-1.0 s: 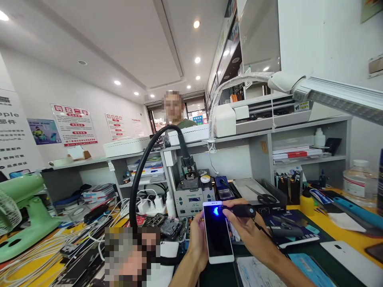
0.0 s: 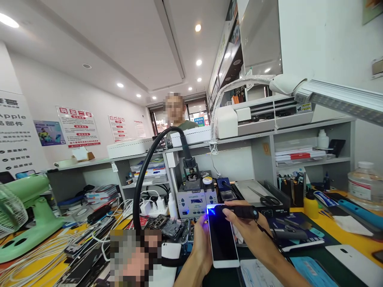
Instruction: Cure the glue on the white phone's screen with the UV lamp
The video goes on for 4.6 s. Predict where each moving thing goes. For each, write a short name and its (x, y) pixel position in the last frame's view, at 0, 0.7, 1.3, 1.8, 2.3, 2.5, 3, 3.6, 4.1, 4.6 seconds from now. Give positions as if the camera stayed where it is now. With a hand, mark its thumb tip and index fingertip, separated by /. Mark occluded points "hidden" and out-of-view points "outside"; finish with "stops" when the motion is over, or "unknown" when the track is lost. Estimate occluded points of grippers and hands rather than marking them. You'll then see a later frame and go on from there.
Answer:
white smartphone: (222, 236) (222, 234) (221, 231) (218, 222) (219, 226) (222, 232) (223, 236) (223, 237) (223, 228) (222, 228)
black handheld UV lamp: (240, 212) (249, 210) (246, 208) (238, 214) (242, 211) (246, 209) (250, 215) (254, 222) (253, 219) (249, 217)
right hand: (228, 209)/(225, 205) (234, 203)/(236, 207) (239, 197)/(239, 202) (242, 190)/(234, 200) (243, 193)/(236, 198) (241, 197)/(237, 199) (232, 203)/(229, 205) (239, 208)/(230, 215) (229, 206)/(230, 216) (228, 207)/(228, 210)

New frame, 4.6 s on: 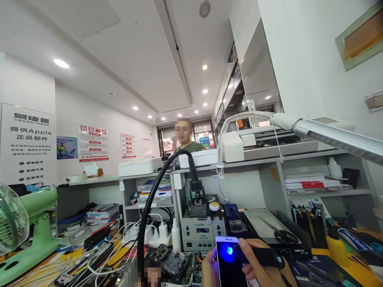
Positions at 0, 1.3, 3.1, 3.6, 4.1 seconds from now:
white smartphone: (232, 268) (234, 279) hidden hidden (227, 267)
black handheld UV lamp: (262, 257) (255, 254) hidden hidden (250, 254)

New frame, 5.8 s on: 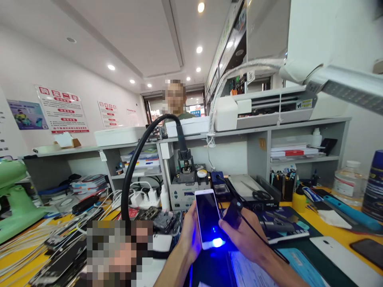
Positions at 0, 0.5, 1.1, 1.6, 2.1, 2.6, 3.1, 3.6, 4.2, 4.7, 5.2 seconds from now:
white smartphone: (209, 218) (211, 222) (211, 223) (213, 225) (213, 220) (213, 222) (214, 227) (215, 228) (215, 228) (214, 229) (213, 222)
black handheld UV lamp: (232, 215) (235, 215) (235, 214) (237, 213) (238, 209) (239, 209) (242, 205) (245, 204) (246, 204) (243, 206) (242, 201)
right hand: (222, 220)/(226, 228) (227, 216)/(228, 222) (225, 213)/(229, 220) (226, 210)/(227, 213) (226, 208)/(227, 211) (226, 207)/(226, 208) (228, 203)/(228, 202) (230, 200)/(229, 202) (229, 200)/(228, 203) (229, 205)/(225, 205) (227, 202)/(228, 198)

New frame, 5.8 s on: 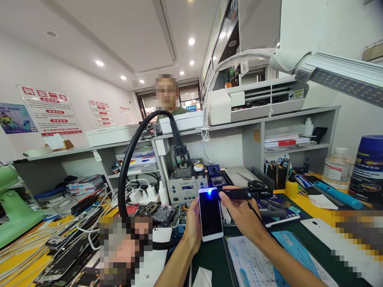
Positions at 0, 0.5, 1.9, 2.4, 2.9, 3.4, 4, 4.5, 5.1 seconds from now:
white smartphone: (210, 214) (210, 215) (208, 211) (205, 207) stops
black handheld UV lamp: (236, 194) (228, 199) (228, 201) (227, 202) (227, 205) (226, 208) (224, 210) (223, 210) (227, 205)
left hand: (202, 195)/(212, 193) (200, 196)/(208, 192) (197, 195)/(204, 190) (196, 193)/(205, 190) stops
right hand: (220, 193)/(221, 190) (215, 200)/(213, 190) (215, 201)/(214, 195) (215, 202)/(212, 199) (215, 205)/(214, 202) (214, 211)/(214, 210) (214, 213)/(214, 215) (214, 214)/(216, 215) (217, 206)/(222, 215)

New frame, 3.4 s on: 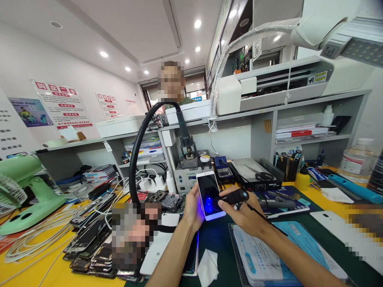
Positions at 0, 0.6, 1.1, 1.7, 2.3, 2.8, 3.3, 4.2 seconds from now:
white smartphone: (211, 195) (210, 195) (210, 195) (210, 195) (212, 197) (215, 200) (217, 202) (219, 202)
black handheld UV lamp: (233, 198) (231, 199) (230, 199) (234, 195) (236, 192) (242, 186) (245, 182) (239, 185)
left hand: (200, 181)/(213, 181) (200, 181)/(214, 182) (201, 183)/(212, 182) (202, 182)/(213, 181) (203, 182)/(213, 183) (206, 184)/(215, 182) (209, 185)/(217, 184) (209, 188)/(216, 185)
right hand: (221, 200)/(220, 199) (220, 202)/(220, 204) (221, 203)/(223, 204) (224, 196)/(229, 204) (225, 190)/(228, 197) (229, 183)/(230, 186) (231, 179)/(230, 179) (226, 185)/(224, 179)

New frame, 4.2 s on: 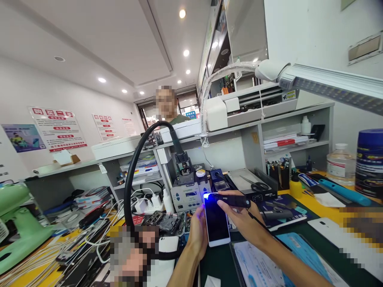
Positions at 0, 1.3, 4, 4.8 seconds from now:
white smartphone: (217, 219) (210, 215) (215, 220) (215, 220)
black handheld UV lamp: (232, 200) (227, 213) hidden (228, 202)
left hand: (205, 205)/(213, 201) (199, 199)/(209, 197) (206, 204)/(214, 201) (205, 205)/(213, 202)
right hand: (220, 201)/(219, 195) (217, 217)/(217, 218) unknown

